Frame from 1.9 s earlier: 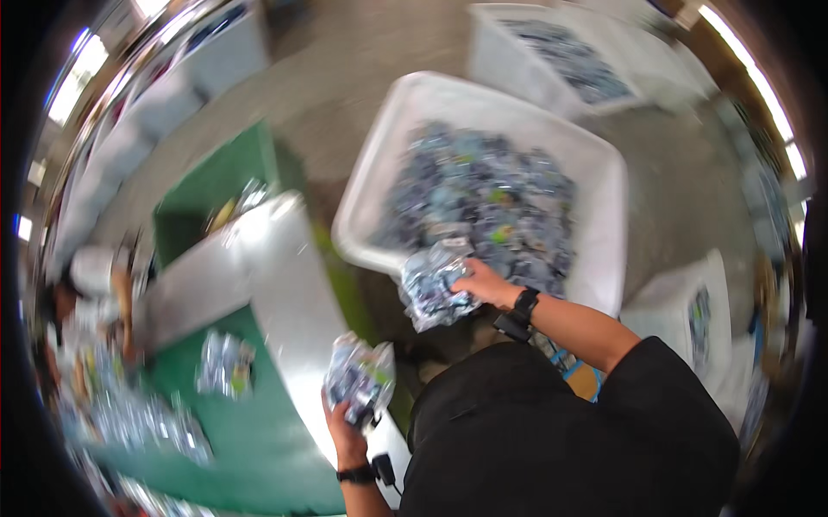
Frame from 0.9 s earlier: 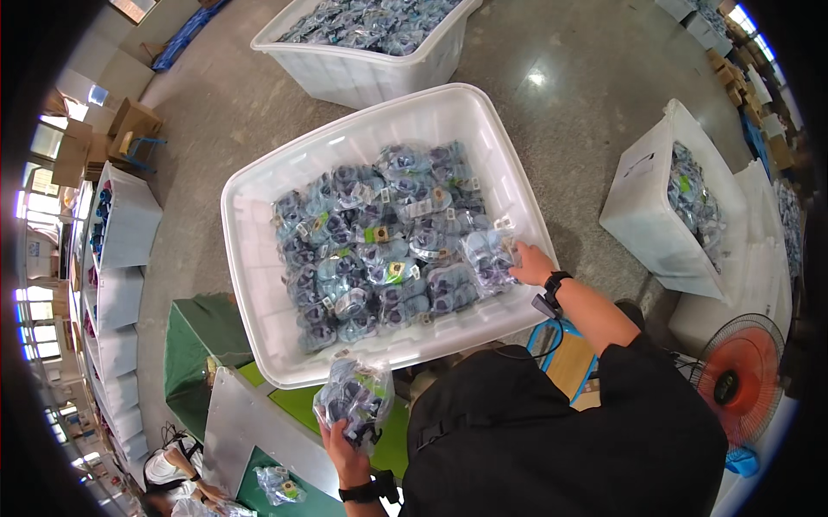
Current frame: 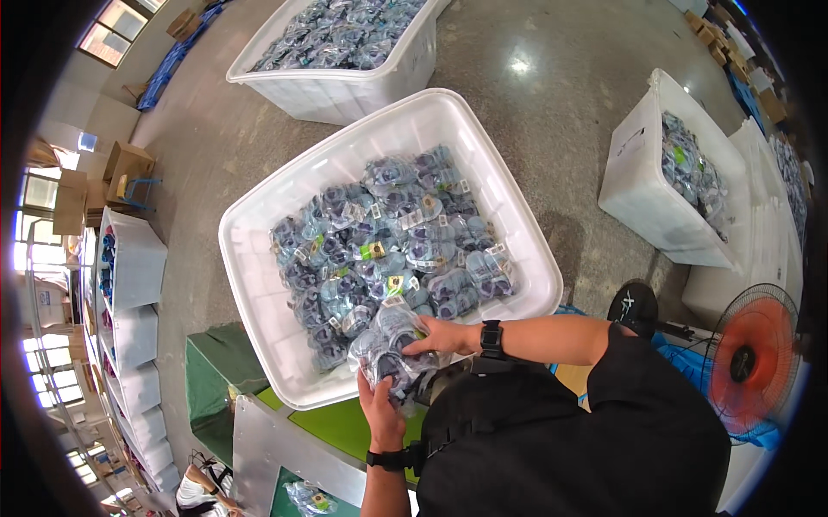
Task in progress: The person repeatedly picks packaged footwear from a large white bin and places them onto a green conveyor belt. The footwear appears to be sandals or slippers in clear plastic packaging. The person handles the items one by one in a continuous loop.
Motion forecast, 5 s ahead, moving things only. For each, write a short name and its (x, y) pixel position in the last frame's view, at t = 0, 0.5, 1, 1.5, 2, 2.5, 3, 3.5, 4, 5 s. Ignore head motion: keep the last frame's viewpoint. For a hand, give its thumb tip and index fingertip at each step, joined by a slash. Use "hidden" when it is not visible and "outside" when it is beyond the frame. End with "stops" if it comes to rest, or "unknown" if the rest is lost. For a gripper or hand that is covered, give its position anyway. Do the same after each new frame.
bagged pair of blue shoes: (393, 352) (454, 241) (470, 223) stops
bagged blue shoes with green tag: (310, 499) (310, 499) (310, 499) (310, 499) (310, 499) (311, 494) (305, 499) (312, 464) (367, 335) (422, 174)
left hand: (387, 378)/(368, 355) (378, 420)/(360, 411) (379, 453)/(370, 447) (340, 468)/(336, 466) (323, 496)/(327, 509) (319, 492)/(322, 490) (316, 507)/(315, 494) (294, 465)/(306, 451) (318, 423)/(324, 411) (336, 478)/(340, 471)
right hand: (403, 353)/(404, 326) (457, 235)/(463, 218) (489, 260)/(493, 246) (497, 269)/(498, 266) (436, 330)/(435, 318) (437, 343)/(439, 330) (365, 388)/(363, 374) (307, 422)/(311, 418) (389, 319)/(387, 318) (425, 297)/(431, 300)

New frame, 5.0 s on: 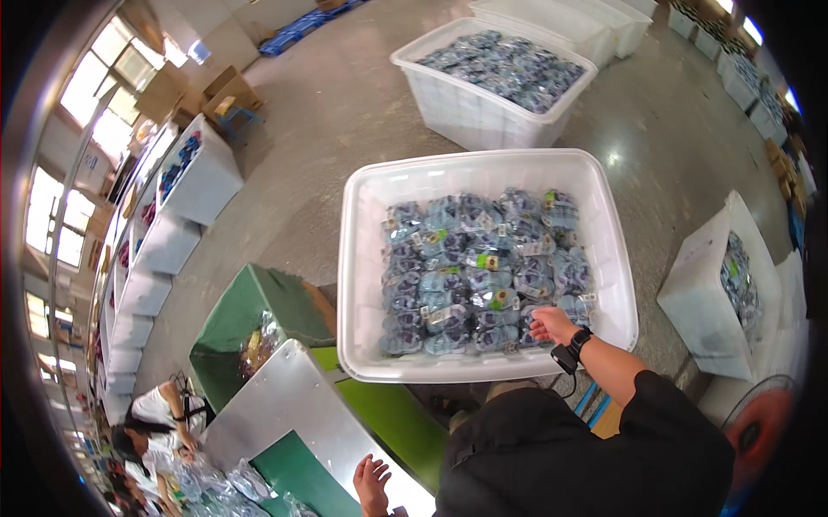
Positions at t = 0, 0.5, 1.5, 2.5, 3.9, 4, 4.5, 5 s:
bagged pair of blue shoes: outside outside (309, 507) (439, 459) (571, 317) stops
bagged pair of blue shoes: hidden (285, 506) (285, 506) (285, 506) (285, 506) (285, 506) (285, 506) (321, 497)
left hand: (366, 461)/(369, 456) (347, 489)/(348, 488) (348, 500)/(341, 505) (433, 472)/(433, 447) (400, 467)/(393, 461) (388, 472)/(382, 466) (350, 485)/(345, 482) (316, 505)/(327, 511)
right hand: (532, 312)/(533, 318) (537, 324)/(539, 325) (428, 383)/(428, 376) (459, 474)/(409, 455) (562, 355)/(562, 346) (549, 352)/(552, 344) (554, 361)/(559, 356) (547, 367)/(547, 363)

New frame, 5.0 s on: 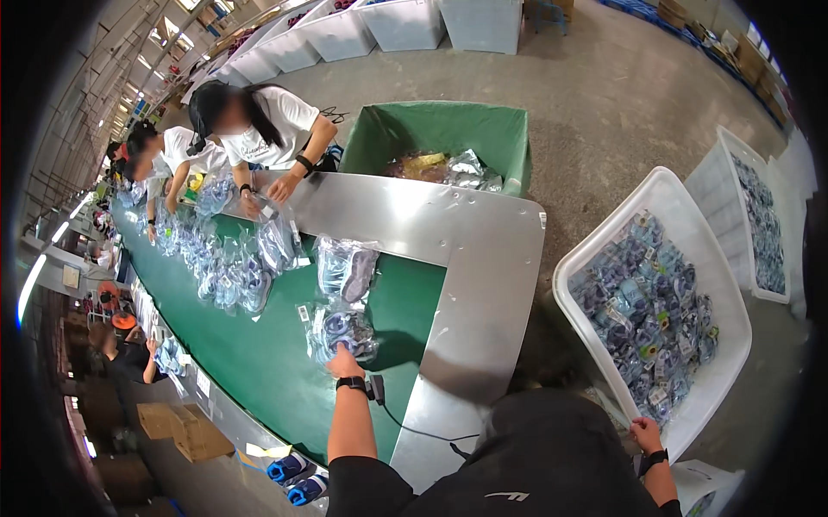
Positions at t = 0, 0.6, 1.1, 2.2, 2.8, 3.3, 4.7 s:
bagged pair of blue shoes: (339, 332) (350, 327) (462, 326) (618, 379) (682, 384) stops
bagged pair of blue shoes: (347, 269) (347, 269) (347, 269) (347, 269) (347, 269) (347, 269) (399, 285)
left hand: (339, 340)/(334, 351) (340, 337)/(347, 332) (448, 361)/(447, 323) (628, 380)/(620, 372) (554, 405)/(545, 393) (519, 391)/(512, 378) (402, 300)/(387, 295)
right hand: (632, 426)/(632, 423) (632, 413)/(634, 406) (627, 376)/(627, 362) (635, 409)/(649, 384) (686, 419)/(689, 406) (661, 421)/(661, 418) (616, 459)/(621, 452)

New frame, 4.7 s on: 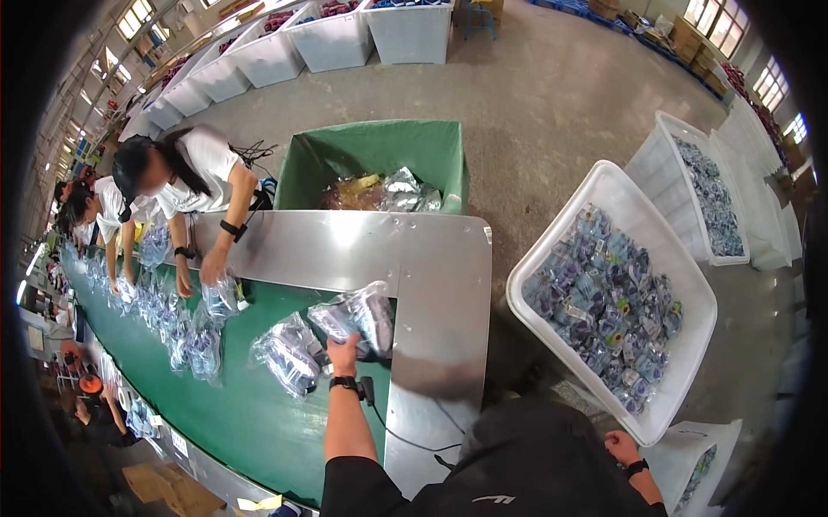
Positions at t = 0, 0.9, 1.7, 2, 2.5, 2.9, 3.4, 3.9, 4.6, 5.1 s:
bagged pair of blue shoes: (352, 321) (410, 368) (617, 394) (628, 389) (625, 375) (635, 363) (676, 333) (669, 335) stops
bagged blue shoes with green tag: (290, 353) (290, 353) (290, 353) (290, 353) (290, 353) (290, 353) (290, 353) (290, 353) (290, 353) (347, 379)
left hand: (357, 334)/(341, 331) (396, 381)/(368, 361) (643, 408)/(602, 363) (656, 391)/(624, 351) (643, 368)/(617, 338) (641, 356)/(618, 341) (578, 378)/(566, 365) (502, 393)/(491, 385) (384, 387)/(367, 383) (325, 369)/(307, 377)
right hand: (604, 445)/(607, 438) (658, 344)/(655, 327) (640, 382)/(623, 369) (655, 370)/(637, 368) (656, 377)/(658, 349) (651, 391)/(664, 359) (691, 358)/(697, 337) (658, 370)/(663, 358) (636, 381)/(634, 377) (637, 386)/(635, 380)

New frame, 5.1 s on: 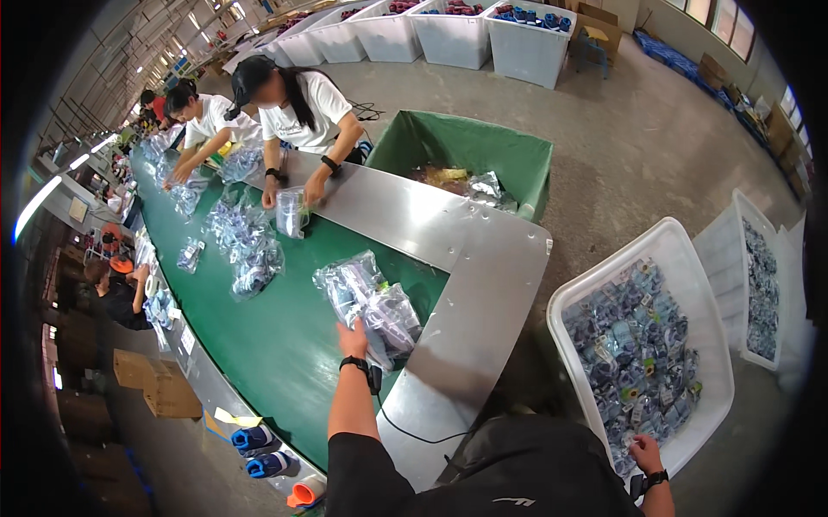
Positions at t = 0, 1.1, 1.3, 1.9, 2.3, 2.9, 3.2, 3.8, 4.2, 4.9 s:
bagged blue shoes with green tag: (375, 332) (449, 380) (456, 367) (517, 374) (579, 376) (690, 378) (693, 396) stops
left hand: (359, 318)/(338, 321) (448, 400)/(408, 378) (452, 385)/(419, 364) (489, 384)/(484, 369) (569, 393)/(561, 390) (545, 402)/(536, 395) (502, 408)/(490, 399) (419, 390)/(407, 383) (380, 337)/(368, 336) (402, 328)/(381, 326)
right hand: (632, 446)/(634, 440) (606, 407)/(607, 395) (582, 401)/(582, 387) (557, 428)/(565, 397) (601, 419)/(601, 410) (699, 414)/(710, 402) (690, 419)/(700, 413) (649, 415)/(655, 406) (632, 408)/(639, 396) (623, 419)/(629, 410)

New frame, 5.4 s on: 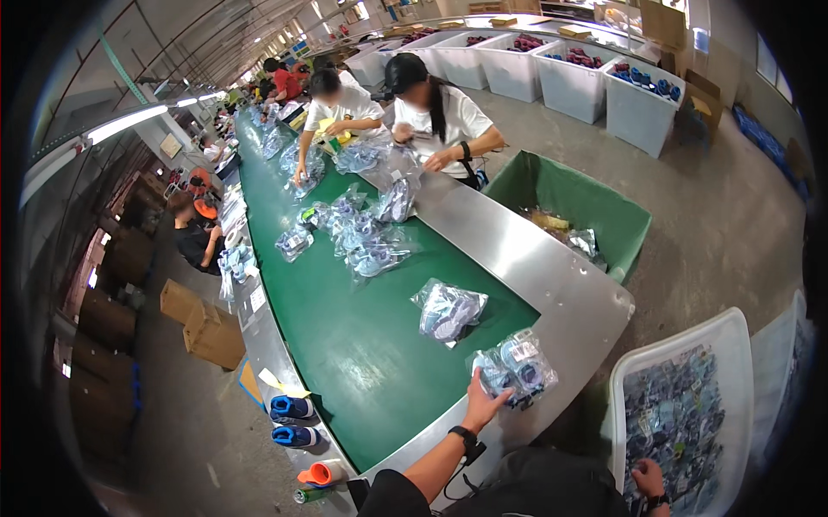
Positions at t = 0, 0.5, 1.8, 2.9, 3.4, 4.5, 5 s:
bagged blue shoes with green tag: (515, 368) (571, 389) (658, 500) hidden hidden hidden hidden
bagged blue shoes with green tag: (449, 311) (449, 311) (449, 311) (469, 334) (487, 341) (632, 427) (656, 469)
left hand: (501, 391)/(476, 370) (532, 395)/(511, 373) (527, 452)/(523, 441) (449, 339)/(431, 330) (473, 364)/(456, 345) (569, 427)/(577, 396) (612, 452)/(614, 431)
right hand: (633, 474)/(639, 465) (626, 456)/(636, 438) outside (611, 514)/(616, 511) (621, 508)/(627, 503) (619, 451)/(627, 432) (648, 477)/(640, 467)

